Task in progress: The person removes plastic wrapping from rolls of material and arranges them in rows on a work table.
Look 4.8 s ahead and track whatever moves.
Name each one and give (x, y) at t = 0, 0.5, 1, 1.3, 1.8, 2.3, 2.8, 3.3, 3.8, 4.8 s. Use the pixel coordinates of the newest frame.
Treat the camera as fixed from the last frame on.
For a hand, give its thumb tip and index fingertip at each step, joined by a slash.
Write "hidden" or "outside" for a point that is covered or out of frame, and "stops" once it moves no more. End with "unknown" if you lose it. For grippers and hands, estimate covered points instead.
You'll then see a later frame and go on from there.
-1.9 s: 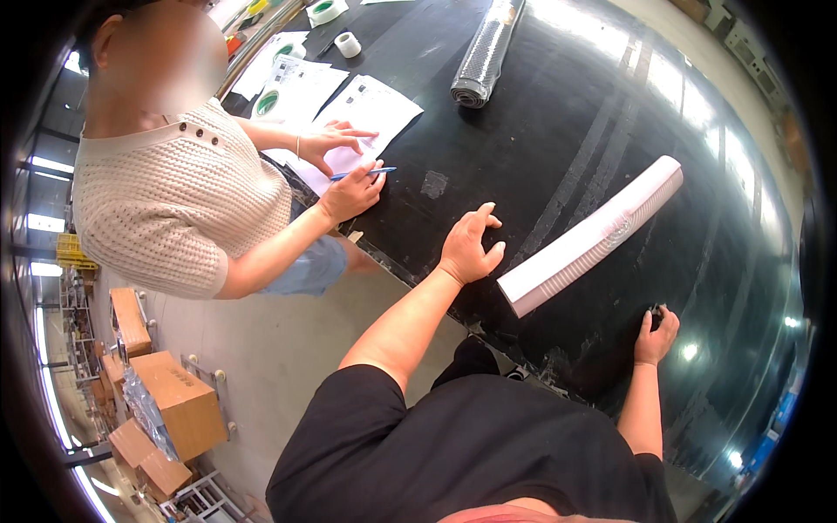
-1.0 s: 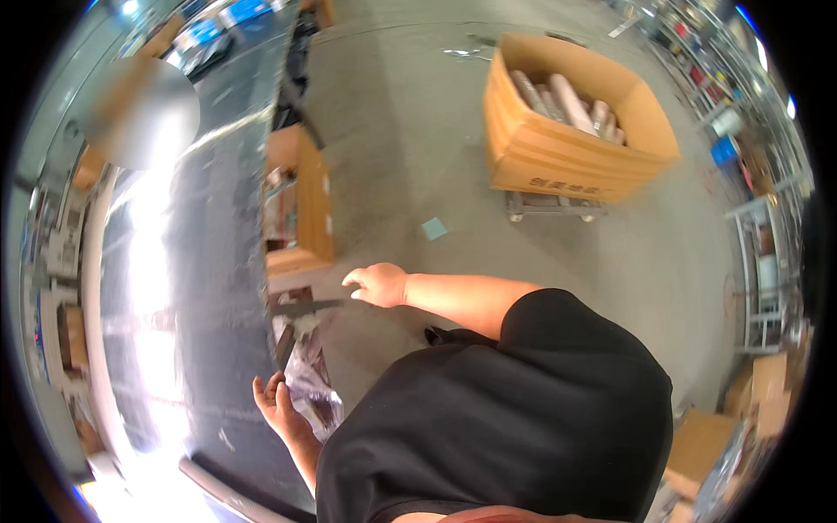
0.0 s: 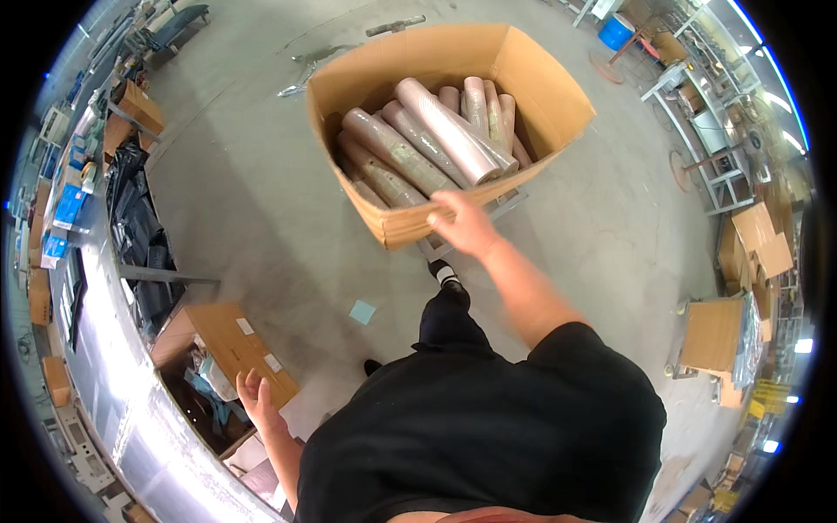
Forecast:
large cardboard box of rolls: (445, 131) (445, 131) (445, 131) (445, 131) (445, 131) (445, 131) (461, 126) (424, 152) (378, 185) (297, 218)
metal trolley with T-handle: (490, 209) (490, 209) (490, 209) (490, 209) (490, 209) (490, 209) (410, 54) (352, 89) (301, 149) (215, 219)
pink rolled mat: (494, 115) (494, 115) (495, 108) (495, 115) (500, 104) (486, 101) (489, 146) (492, 180) (446, 211) (344, 247)
clear plastic wrapper with label: (494, 115) (494, 115) (495, 111) (497, 115) (500, 100) (484, 98) (488, 144) (490, 178) (441, 210) (337, 250)
left hand: (264, 382)/(243, 372) (373, 318)/(341, 310) (390, 308)/(360, 290) (395, 236)/(373, 251) (321, 192)/(287, 199) (354, 50)/(344, 48) (380, 48)/(374, 49) (320, 102)/(314, 102) (275, 181)/(268, 179) (285, 351)/(259, 343)
right hand: (434, 219)/(439, 197) (505, 162)/(511, 164) (498, 167)/(508, 173) (497, 167)/(505, 173) (510, 135)/(510, 149) (523, 197)/(523, 204) (525, 241)/(520, 246) (542, 255)/(539, 256) (510, 277)/(507, 271) (421, 271)/(414, 269)

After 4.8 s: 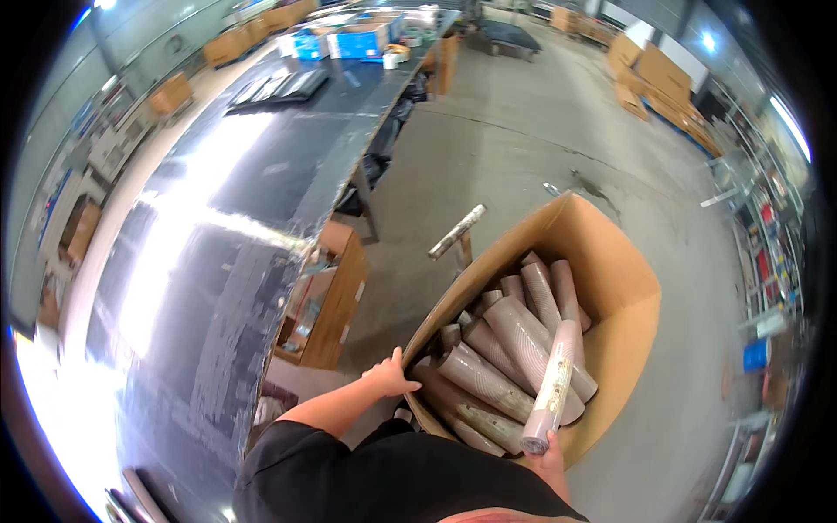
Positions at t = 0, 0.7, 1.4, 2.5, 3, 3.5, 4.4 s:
metal trolley with T-handle: (459, 233) (425, 207) stops
pink rolled mat: (553, 386) (328, 367) hidden hidden hidden hidden hidden
clear plastic wrapper with label: (553, 386) (328, 367) hidden hidden hidden hidden hidden
left hand: (417, 382)/(398, 350) (338, 443)/(341, 434) unknown
right hand: (552, 433)/(542, 424) (422, 460)/(396, 431) unknown

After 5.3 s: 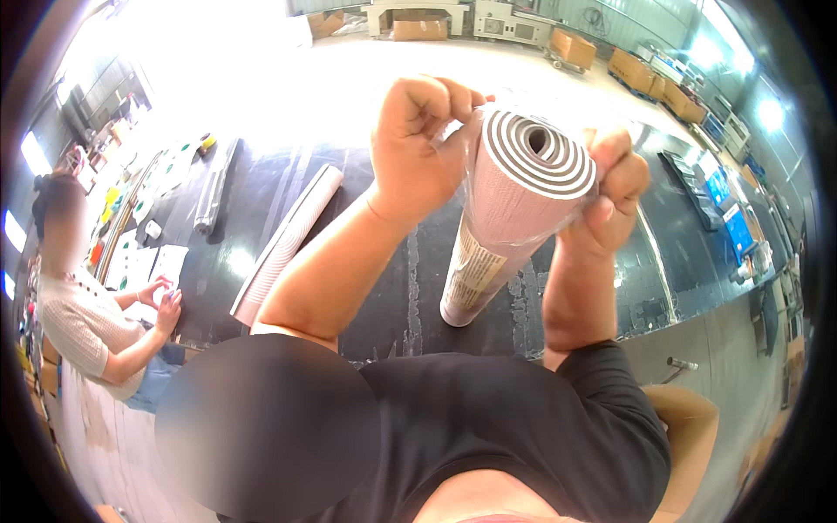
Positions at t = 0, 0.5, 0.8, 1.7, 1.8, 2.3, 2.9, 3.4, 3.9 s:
pink rolled mat: (500, 229) (490, 221) (490, 222) (473, 193) (472, 190) (454, 214) (443, 249) (393, 230) (379, 219)
clear plastic wrapper with label: (490, 248) (486, 241) (485, 244) (465, 218) (463, 223) (453, 257) (447, 282) (412, 292) (445, 319)
left hand: (485, 119)/(449, 113) (455, 117)/(451, 118) (464, 112)/(440, 115) (439, 181)/(434, 185) (432, 195)/(426, 199) (429, 322)/(426, 319) (436, 330)/(436, 324) (435, 371)/(437, 368) (483, 405)/(477, 400)
right hand: (594, 222)/(602, 205) (571, 172)/(573, 156) (566, 171)/(564, 169) (508, 187)/(509, 192) (497, 209)/(498, 214) (470, 310)/(472, 315) (464, 333)/(478, 291) (420, 293)/(464, 248) (418, 279)/(408, 280)

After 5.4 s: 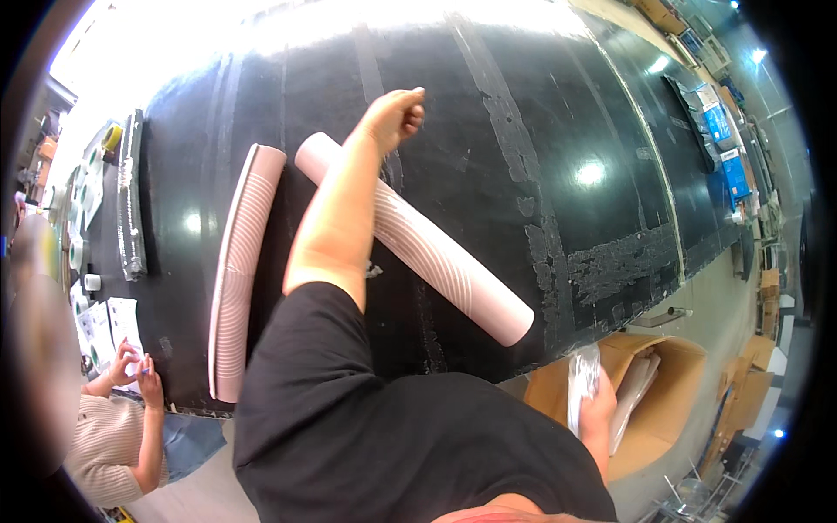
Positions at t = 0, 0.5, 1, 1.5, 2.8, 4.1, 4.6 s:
pink rolled mat: (418, 242) (417, 245) (344, 327) stops
clear plastic wrapper with label: (583, 383) (564, 295) (450, 278) (545, 358) hidden hidden hidden
pink rolled mat: hidden hidden hidden (628, 452) (614, 404) (761, 430) (683, 500)
clear plastic wrapper with label: hidden hidden hidden (628, 452) (614, 404) (761, 430) (683, 500)
left hand: (421, 93)/(418, 104) (387, 85)/(387, 99) (402, 115)/(417, 114) (536, 400)/(546, 358) (528, 402)/(532, 382) unknown
right hand: (589, 394)/(598, 368) (521, 323)/(537, 300) (477, 344)/(459, 323) (553, 348)/(563, 340) (600, 394)/(613, 390) (732, 425)/(765, 403) unknown

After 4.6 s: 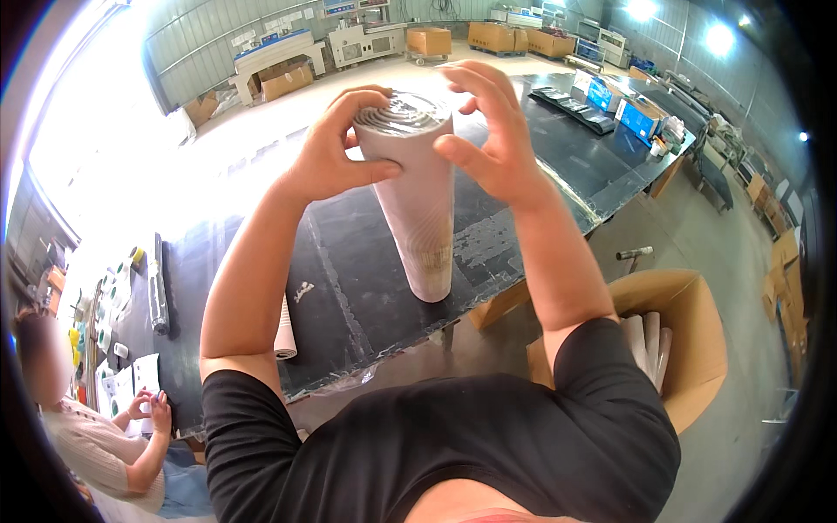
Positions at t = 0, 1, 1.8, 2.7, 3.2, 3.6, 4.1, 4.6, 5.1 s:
pink rolled mat: (416, 203) (579, 185) (496, 224) (436, 138) (367, 236) (350, 253) (465, 175) (404, 200) (389, 216)
clear plastic wrapper with label: (416, 203) (640, 175) (536, 226) (428, 183) (404, 227) (401, 239) (512, 158) (441, 208) (427, 217)
left hand: (401, 175)/(390, 99) (419, 161)/(389, 134) (355, 101)/(357, 101) (378, 155)/(370, 124) (417, 148)/(412, 131) (414, 134)/(403, 100) (348, 135)/(347, 107) (325, 92)/(313, 68) (337, 91)/(318, 69)
right hand: (431, 155)/(455, 75) (435, 160)/(414, 132) (406, 119)/(377, 115) (450, 156)/(425, 113) (430, 121)/(405, 90) (420, 118)/(418, 103) (396, 119)/(407, 101) (403, 108)/(404, 95) (403, 138)/(403, 125)

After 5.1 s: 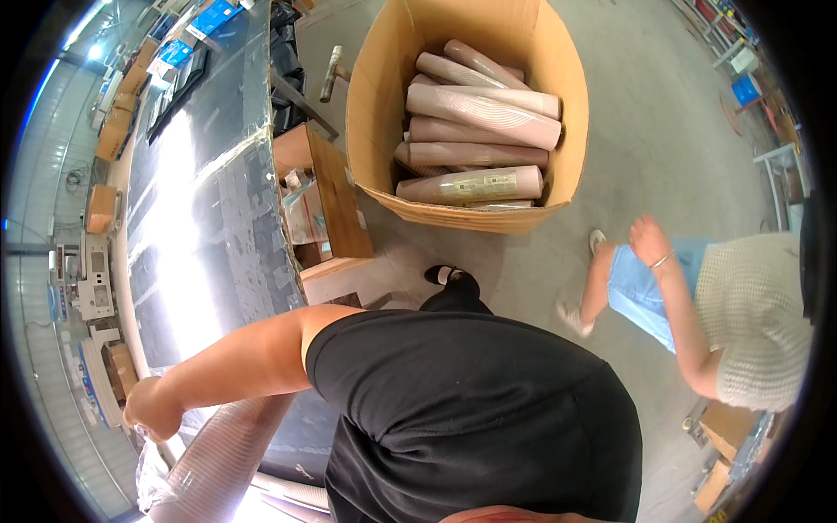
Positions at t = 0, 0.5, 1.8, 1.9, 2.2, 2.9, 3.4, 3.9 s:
pink rolled mat: (222, 458) (227, 462) (295, 388) (294, 389) (300, 388) (264, 394) stops
clear plastic wrapper with label: (216, 464) (218, 470) (281, 392) (284, 389) (363, 351) (378, 262) (300, 179) hidden
pink rolled mat in plastic wrap: (510, 99) (510, 99) (510, 99) (510, 99) (510, 99) (510, 99) (510, 99) (493, 106)
left hand: (138, 485)/(123, 480) (139, 478)/(128, 479) (211, 372)/(197, 384) (211, 371)/(197, 381) (203, 386)/(196, 395) (445, 303)/(428, 265) (319, 204)/(294, 201) (471, 167)/(469, 177)
right hand: (156, 441)/(145, 427) (160, 483)/(153, 473) (269, 358)/(274, 355) (277, 357)/(281, 352) (395, 269)/(397, 270) (440, 304)/(429, 298) (497, 150)/(494, 133) (498, 88)/(511, 88)

